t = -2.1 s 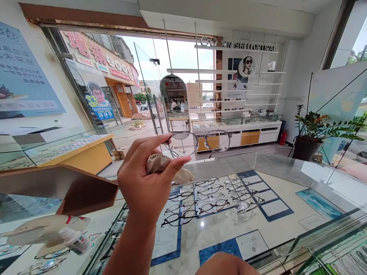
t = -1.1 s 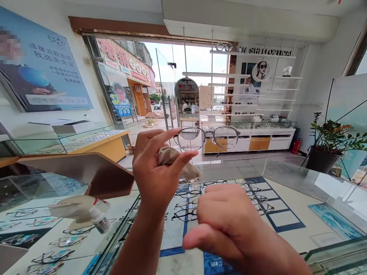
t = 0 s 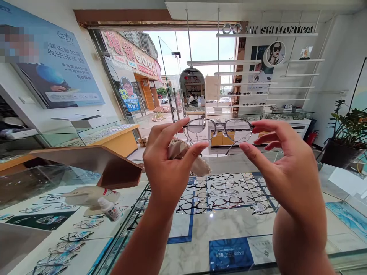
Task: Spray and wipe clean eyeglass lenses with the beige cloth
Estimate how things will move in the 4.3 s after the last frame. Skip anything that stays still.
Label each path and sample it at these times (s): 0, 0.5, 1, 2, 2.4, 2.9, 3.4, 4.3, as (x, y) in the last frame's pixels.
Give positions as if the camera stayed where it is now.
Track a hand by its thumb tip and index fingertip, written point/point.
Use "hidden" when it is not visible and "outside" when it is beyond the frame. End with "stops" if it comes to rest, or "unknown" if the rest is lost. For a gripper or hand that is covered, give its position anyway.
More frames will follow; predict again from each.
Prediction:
gray clear-rimmed eyeglasses: (220, 129) (216, 127) (216, 127) (215, 129) (215, 129) (214, 126) (211, 127) (210, 127)
left hand: (204, 139)/(193, 120) (200, 137)/(187, 122) (200, 136)/(187, 124) (203, 137)/(191, 125) (207, 138)/(192, 126) (201, 136)/(188, 121) (201, 136)/(186, 123) (201, 138)/(178, 124)
right hand: (243, 143)/(250, 125) (239, 142)/(247, 125) (238, 140)/(244, 124) (235, 140)/(237, 124) (232, 140)/(235, 126) (235, 140)/(240, 122) (233, 142)/(241, 123) (232, 142)/(236, 123)

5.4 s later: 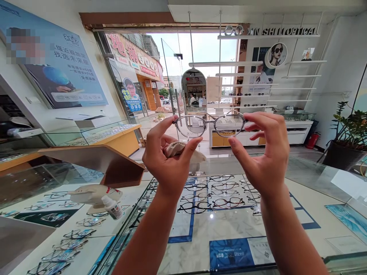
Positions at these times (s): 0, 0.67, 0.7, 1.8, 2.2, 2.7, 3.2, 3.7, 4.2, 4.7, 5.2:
gray clear-rimmed eyeglasses: (210, 124) (206, 124) (206, 124) (211, 126) (211, 126) (212, 129) (213, 130) (215, 128) (215, 125) (225, 135) (237, 213)
beige cleaning cloth: (181, 152) (182, 150) (182, 150) (191, 154) (193, 153) (192, 153) (192, 153) (193, 155) (198, 170) (204, 179) (188, 186)
left hand: (200, 136)/(176, 121) (199, 133)/(174, 118) (199, 132)/(175, 118) (205, 134)/(183, 124) (203, 136)/(184, 123) (206, 139)/(183, 123) (206, 136)/(185, 125) (209, 138)/(187, 126) (203, 130)/(208, 136) (213, 139)/(221, 150) (189, 157)/(196, 166)
right hand: (233, 141)/(241, 117) (227, 140)/(234, 118) (227, 140)/(234, 118) (241, 129)/(237, 122) (245, 129)/(240, 125) (246, 126)/(243, 127) (246, 125)/(245, 127) (244, 123)/(243, 126) (224, 140)/(223, 132) (224, 147)/(222, 146) (229, 198)/(229, 200)

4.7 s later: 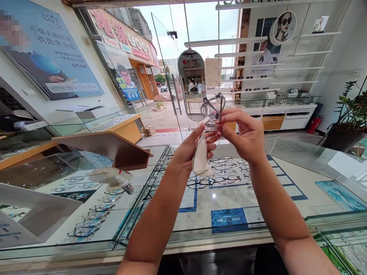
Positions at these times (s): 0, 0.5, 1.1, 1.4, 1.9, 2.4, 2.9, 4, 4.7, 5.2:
gray clear-rimmed eyeglasses: (213, 111) (230, 177) (230, 191) (228, 190) (225, 188) stops
beige cleaning cloth: (201, 157) (189, 166) (190, 166) (189, 166) (189, 166) (188, 165) (197, 174) (198, 169) (186, 150) (203, 165)
dark brown round eyeglasses: hidden hidden hidden (228, 179) (228, 177) (215, 146) (209, 155) (210, 157) (211, 157) (220, 149)
left hand: (207, 120)/(216, 132) (188, 141)/(195, 149) (190, 142)/(196, 149) (190, 141)/(195, 149) (190, 142)/(194, 149) (190, 143)/(195, 149) (205, 153)/(207, 157) (209, 157)/(206, 158) (189, 148)/(188, 145) (211, 162)/(213, 160)
right hand: (216, 126)/(216, 126) (225, 174)/(225, 176) (231, 188)/(234, 193) (229, 178)/(230, 179) (229, 180)/(228, 178) (214, 149)/(215, 146) (211, 159)/(207, 157) (211, 156)/(212, 158) (212, 159)/(216, 160) (220, 149)/(222, 150)

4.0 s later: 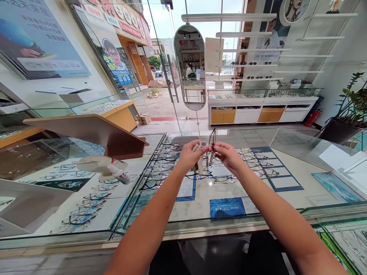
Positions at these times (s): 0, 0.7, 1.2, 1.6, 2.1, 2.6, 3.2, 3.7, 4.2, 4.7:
beige cleaning cloth: (198, 159) (184, 139) (203, 155) (205, 156) (199, 154) (204, 156) (208, 158) (206, 158) (213, 150) (196, 146)
dark brown round eyeglasses: (212, 147) (212, 148) (222, 139) (227, 136) (229, 134) (219, 146) (217, 145) (215, 146) (227, 135) (224, 140)
left hand: (210, 147)/(207, 148) (189, 136)/(188, 134) (212, 152)/(214, 150) (215, 154)/(215, 151) (198, 147)/(195, 138) (206, 145)/(200, 143) (208, 159)/(206, 145) (206, 144)/(204, 144) (205, 149)/(207, 148) (187, 134)/(184, 135)
right hand: (213, 146)/(213, 148) (214, 149)/(217, 150) (224, 139)/(225, 140) (230, 135)/(230, 135) (229, 135)/(230, 135) (221, 147)/(219, 145) (218, 145)/(217, 145) (216, 145)/(216, 148) (228, 136)/(228, 137) (225, 141)/(223, 140)

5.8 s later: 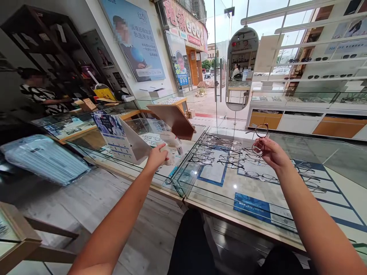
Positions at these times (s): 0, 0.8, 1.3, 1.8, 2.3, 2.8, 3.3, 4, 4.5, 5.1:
beige cleaning cloth: (169, 157) (174, 144) (229, 137) (239, 148) (239, 146) (236, 146) (239, 149) (192, 145) (165, 150) (176, 147)
dark brown round eyeglasses: (260, 139) (257, 141) (265, 136) (255, 141) (253, 142) (244, 147) (254, 141) (261, 139) (257, 142) (257, 142)
small white spray bottle: (178, 147) (177, 145) (219, 129) (230, 138) (231, 140) (234, 142) (236, 145) (182, 139) (165, 148) (177, 143)
left hand: (169, 151)/(166, 144) (183, 147)/(180, 147) (225, 131)/(222, 128) (225, 125)/(233, 141) (226, 125)/(232, 138) (239, 137)/(236, 144) (243, 141)/(238, 147) (184, 130)/(187, 138) (172, 146)/(169, 151) (184, 145)/(181, 148)
right hand: (261, 140)/(260, 139) (258, 141)/(257, 140) (267, 135)/(266, 137) (255, 141)/(256, 142) (254, 142)/(254, 143) (243, 146)/(247, 150) (254, 139)/(253, 142) (263, 138)/(263, 140) (258, 140)/(259, 143) (258, 141)/(260, 143)

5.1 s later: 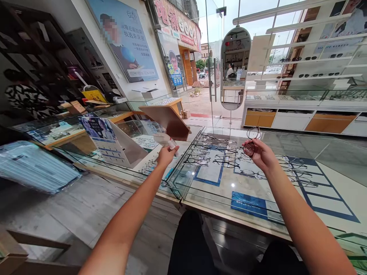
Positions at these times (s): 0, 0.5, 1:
beige cleaning cloth: (171, 149) (171, 149) (153, 158)
left hand: (178, 147)/(176, 150) (177, 145)/(173, 150) (151, 146)/(155, 144)

